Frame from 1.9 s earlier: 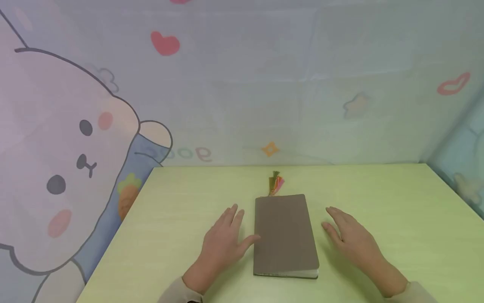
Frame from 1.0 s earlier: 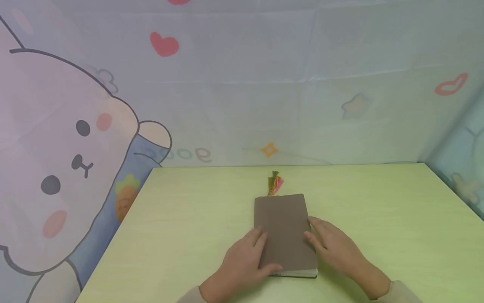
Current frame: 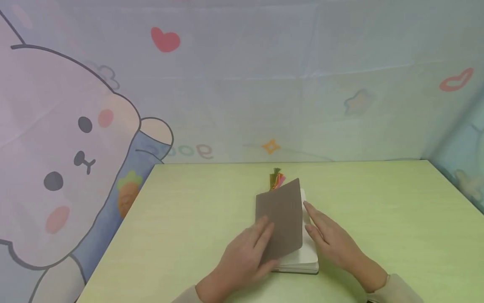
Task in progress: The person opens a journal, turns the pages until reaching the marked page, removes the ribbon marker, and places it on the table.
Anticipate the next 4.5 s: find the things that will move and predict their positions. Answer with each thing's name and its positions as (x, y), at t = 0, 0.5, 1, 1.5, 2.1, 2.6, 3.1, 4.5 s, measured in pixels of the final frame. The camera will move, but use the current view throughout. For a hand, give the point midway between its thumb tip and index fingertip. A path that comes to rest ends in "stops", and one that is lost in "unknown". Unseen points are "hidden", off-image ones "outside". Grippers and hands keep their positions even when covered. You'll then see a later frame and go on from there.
brown journal: (284, 229) (278, 238) (267, 241) (260, 239) (254, 238) stops
left hand: (272, 236) (254, 239) (239, 238) (230, 237) (228, 238) (228, 239) (230, 240) (240, 243)
right hand: (300, 211) (292, 236) (291, 244) unknown

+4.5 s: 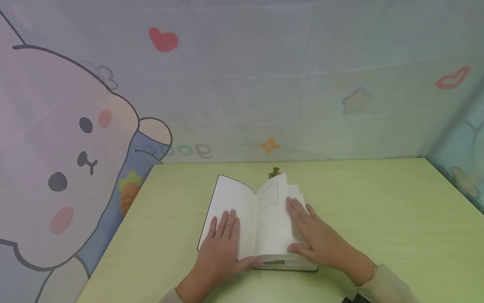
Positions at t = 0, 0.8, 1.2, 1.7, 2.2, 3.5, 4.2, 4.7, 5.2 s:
left hand: (246, 232) (241, 229) (233, 224) (232, 231) (226, 234) (242, 238) (241, 232) (234, 232) (236, 231)
right hand: (283, 220) (285, 225) (286, 232) (287, 238) (288, 238) (279, 236) (285, 226) (285, 228) (287, 231)

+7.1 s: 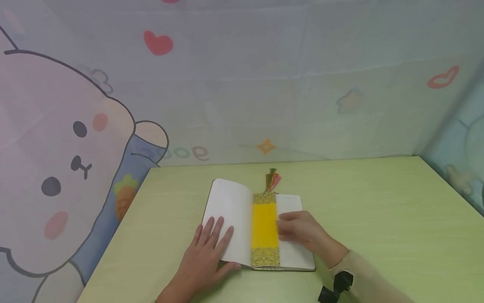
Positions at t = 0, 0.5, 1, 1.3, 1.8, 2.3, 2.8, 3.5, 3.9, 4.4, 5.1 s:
yellow bookmark with green tassel: (265, 229) (265, 227) (274, 225) (279, 219) (289, 213) (305, 213) (317, 214) (341, 220) (350, 223) (365, 228) (375, 232)
right hand: (274, 216) (270, 216) (279, 213) (284, 208) (295, 204) (310, 204) (320, 204) (342, 211) (352, 215) (366, 220) (375, 219)

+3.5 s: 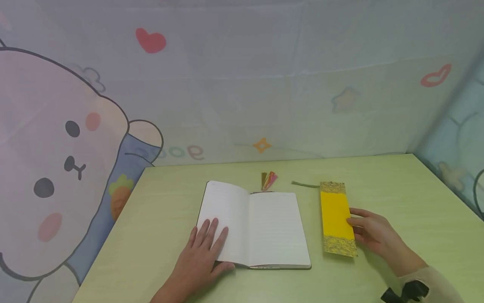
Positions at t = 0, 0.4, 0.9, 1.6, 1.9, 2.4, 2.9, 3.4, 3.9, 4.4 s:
yellow bookmark with green tassel: (337, 218) (346, 221) (361, 226) (370, 230) stops
right hand: (338, 209) (348, 213) (361, 218) (370, 217) (372, 215) (365, 213) (354, 206) (329, 208) (308, 219) (297, 226)

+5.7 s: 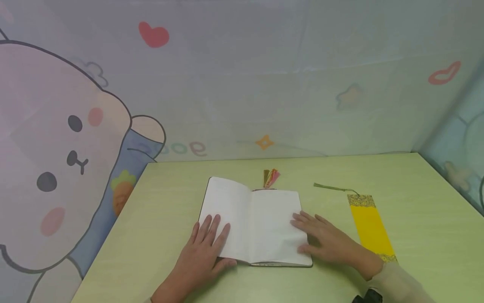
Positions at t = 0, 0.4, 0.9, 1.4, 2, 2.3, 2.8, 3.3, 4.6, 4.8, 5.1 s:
left hand: (231, 237) (234, 237) (236, 236) (238, 235) (242, 232) (243, 231) (236, 229) (232, 224) (233, 231) stops

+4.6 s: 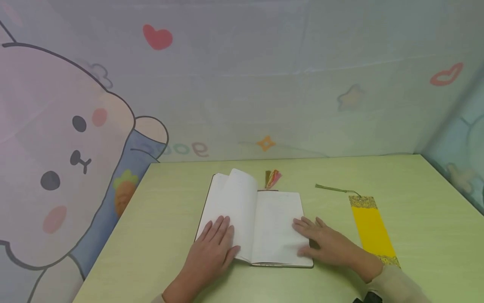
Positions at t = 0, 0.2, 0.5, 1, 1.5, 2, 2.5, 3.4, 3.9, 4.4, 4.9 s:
right hand: (290, 232) (290, 231) (290, 229) (285, 228) (282, 227) (288, 218) (289, 222) (289, 231) stops

